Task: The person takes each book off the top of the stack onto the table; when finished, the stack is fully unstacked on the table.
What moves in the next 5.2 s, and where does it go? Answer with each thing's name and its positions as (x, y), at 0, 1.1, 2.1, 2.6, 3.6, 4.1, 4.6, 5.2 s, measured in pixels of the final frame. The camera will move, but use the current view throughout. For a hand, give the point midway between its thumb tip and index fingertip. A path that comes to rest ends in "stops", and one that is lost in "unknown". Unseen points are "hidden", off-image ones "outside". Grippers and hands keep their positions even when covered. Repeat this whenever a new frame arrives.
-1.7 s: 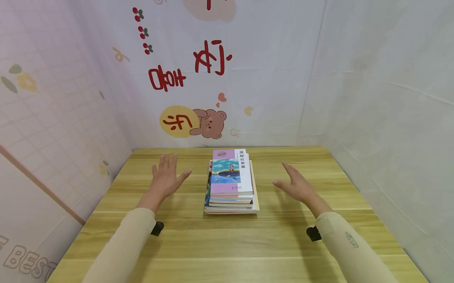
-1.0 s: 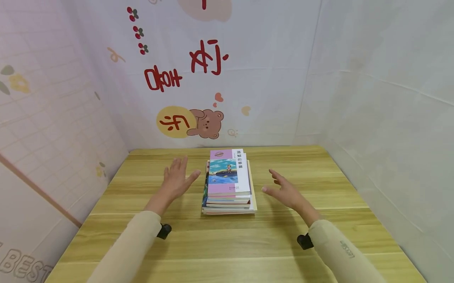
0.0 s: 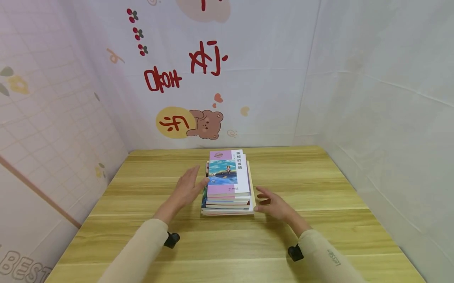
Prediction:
left hand: (202, 173) (206, 175) (206, 175) (209, 178) (210, 180) (208, 180) stops

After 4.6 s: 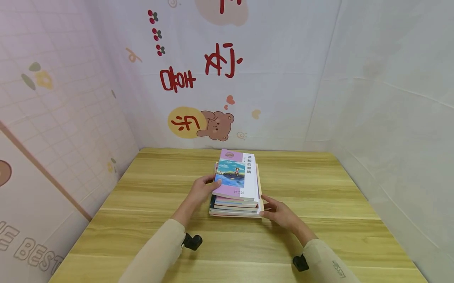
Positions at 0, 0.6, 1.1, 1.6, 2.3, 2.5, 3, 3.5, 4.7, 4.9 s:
lilac book with whale cover: (235, 173) (233, 173) (226, 165) (212, 159) (186, 150) (187, 153) (196, 158) (197, 163) stops
left hand: (218, 179) (215, 178) (207, 174) (193, 169) (168, 160) (170, 161) (181, 164) (182, 169) (184, 159) (189, 157)

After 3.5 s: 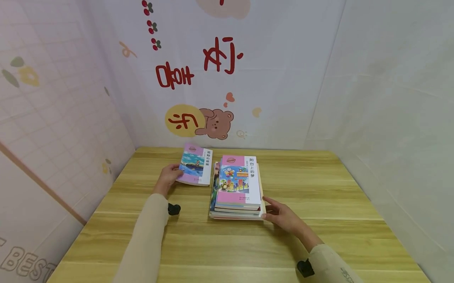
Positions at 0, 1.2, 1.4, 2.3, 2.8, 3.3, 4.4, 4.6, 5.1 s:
lilac book with whale cover: (195, 164) (196, 170) (195, 174) stops
left hand: (180, 169) (182, 160) (187, 158) (209, 167) (219, 179) (221, 183) (217, 184) stops

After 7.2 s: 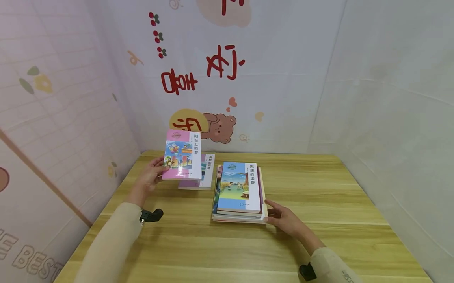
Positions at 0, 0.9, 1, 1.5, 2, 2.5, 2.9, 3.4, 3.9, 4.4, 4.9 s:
pink book with colorful cartoon cover: (182, 155) (162, 165) (161, 167) (163, 169) stops
left hand: (165, 162) (145, 170) (144, 171) (145, 172) (145, 172) (142, 168) (151, 163) (176, 159) (202, 168) (216, 183) (221, 189)

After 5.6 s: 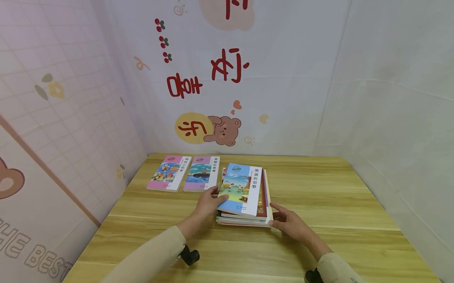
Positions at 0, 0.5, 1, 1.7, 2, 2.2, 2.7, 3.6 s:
blue book with countryside cover: (240, 189) (236, 190) (233, 190) (231, 191) (231, 190) (230, 190) (229, 187) (202, 169)
left hand: (222, 192) (218, 195) (215, 195) (213, 191) (213, 190) (213, 190) (211, 188) (183, 175)

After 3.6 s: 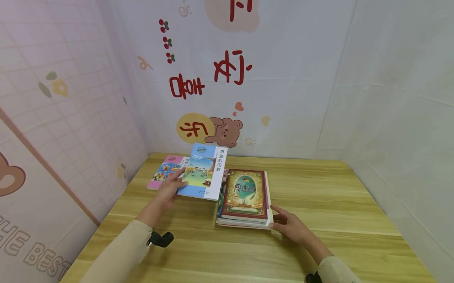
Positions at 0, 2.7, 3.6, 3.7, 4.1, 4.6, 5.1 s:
blue book with countryside cover: (203, 171) hidden (121, 215) stops

